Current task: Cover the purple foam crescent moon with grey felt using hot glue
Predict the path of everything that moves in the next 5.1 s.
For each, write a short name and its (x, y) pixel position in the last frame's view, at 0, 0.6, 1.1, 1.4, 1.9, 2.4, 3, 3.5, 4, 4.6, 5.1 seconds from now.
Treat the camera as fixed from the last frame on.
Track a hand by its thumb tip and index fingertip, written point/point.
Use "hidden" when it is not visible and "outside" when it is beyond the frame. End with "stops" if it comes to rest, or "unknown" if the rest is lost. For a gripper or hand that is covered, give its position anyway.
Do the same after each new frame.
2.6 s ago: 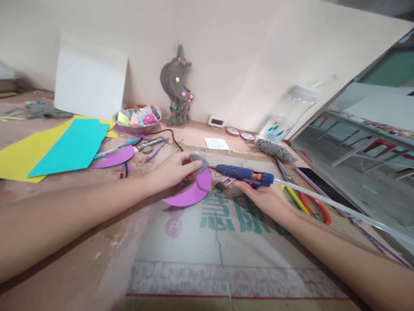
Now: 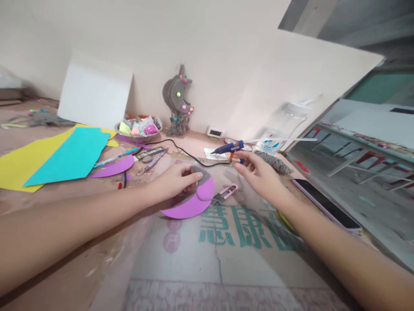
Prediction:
purple foam crescent partly wrapped in grey: (197, 200) (196, 200) (197, 204) (195, 196) (196, 202) (196, 207) (197, 209) stops
left hand: (205, 175)/(195, 183) (203, 175)/(193, 183) (205, 180)/(197, 188) (201, 172)/(193, 180) (204, 178)/(195, 186) (204, 182)/(194, 191) (206, 185)/(196, 192) (207, 184)/(196, 192) (206, 182)/(197, 190) (207, 185)/(200, 192) (207, 185)/(198, 193)
right hand: (235, 166)/(233, 156) (213, 197)/(211, 202) (217, 183)/(217, 188) (218, 185)/(218, 190) (217, 183)/(218, 189) (217, 183)/(217, 188) (217, 183)/(218, 188) (223, 178)/(217, 175) (224, 184)/(216, 167) (215, 192)/(208, 186) (215, 191)/(214, 190)

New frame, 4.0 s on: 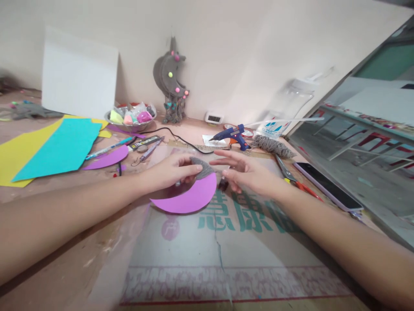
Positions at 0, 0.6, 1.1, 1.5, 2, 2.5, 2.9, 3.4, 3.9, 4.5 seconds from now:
purple foam crescent partly wrapped in grey: (198, 194) (198, 196) (198, 197) (198, 198) (198, 198) (199, 201) (199, 203) (196, 197) (195, 199) (198, 196)
left hand: (204, 168)/(195, 177) (206, 171)/(198, 180) (206, 172)/(196, 180) (206, 173)/(195, 180) (206, 175)/(198, 182) (206, 172)/(198, 183) (207, 180)/(196, 186) (204, 173)/(196, 179) (205, 175)/(199, 180) (205, 171)/(197, 178)
right hand: (224, 170)/(215, 153) (214, 178)/(207, 173) (214, 178)/(213, 177) (213, 177)/(217, 178) (216, 174)/(211, 174) (212, 178)/(214, 187) (210, 178)/(214, 188) (211, 185)/(211, 184) (212, 182)/(212, 185) (213, 180)/(212, 184)

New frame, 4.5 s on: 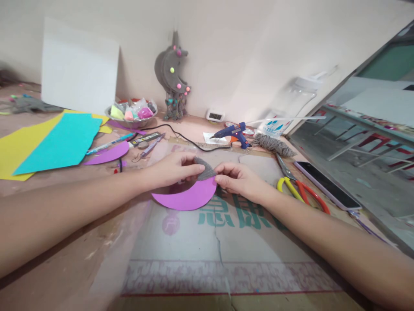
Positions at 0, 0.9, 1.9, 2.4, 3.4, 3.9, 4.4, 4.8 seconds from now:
purple foam crescent partly wrapped in grey: (199, 193) (199, 193) (202, 185) (219, 165) (218, 142) (218, 145) stops
left hand: (206, 168)/(198, 175) (206, 168)/(196, 175) (205, 159)/(199, 167) (208, 162)/(202, 172) (200, 151)/(189, 161) (201, 153)/(190, 163) stops
right hand: (214, 177)/(213, 181) (236, 150)/(233, 156) (212, 178)/(214, 179) (229, 175)/(226, 175) (246, 164)/(240, 160) (286, 121)/(284, 121) unknown

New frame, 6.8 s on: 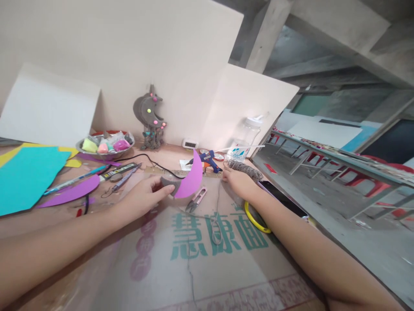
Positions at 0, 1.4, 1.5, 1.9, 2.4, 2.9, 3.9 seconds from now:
blue hot glue gun: (208, 159) (208, 159) (208, 159) (208, 159) (211, 155) (213, 152) (206, 200)
purple foam crescent partly wrapped in grey: (191, 181) (192, 180) (191, 180) (192, 180) (193, 183) (191, 182) (183, 183)

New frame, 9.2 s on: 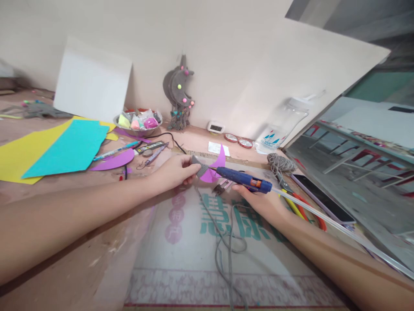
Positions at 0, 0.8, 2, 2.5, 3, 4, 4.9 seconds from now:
blue hot glue gun: (245, 179) (249, 180) (242, 182) (242, 183) (238, 187) (242, 179) (244, 177)
right hand: (233, 185)/(235, 185) (235, 183)/(236, 184) (231, 186)/(234, 186) (230, 187)/(232, 187) (227, 194)/(232, 192) (232, 184)/(235, 186) (234, 182)/(237, 189)

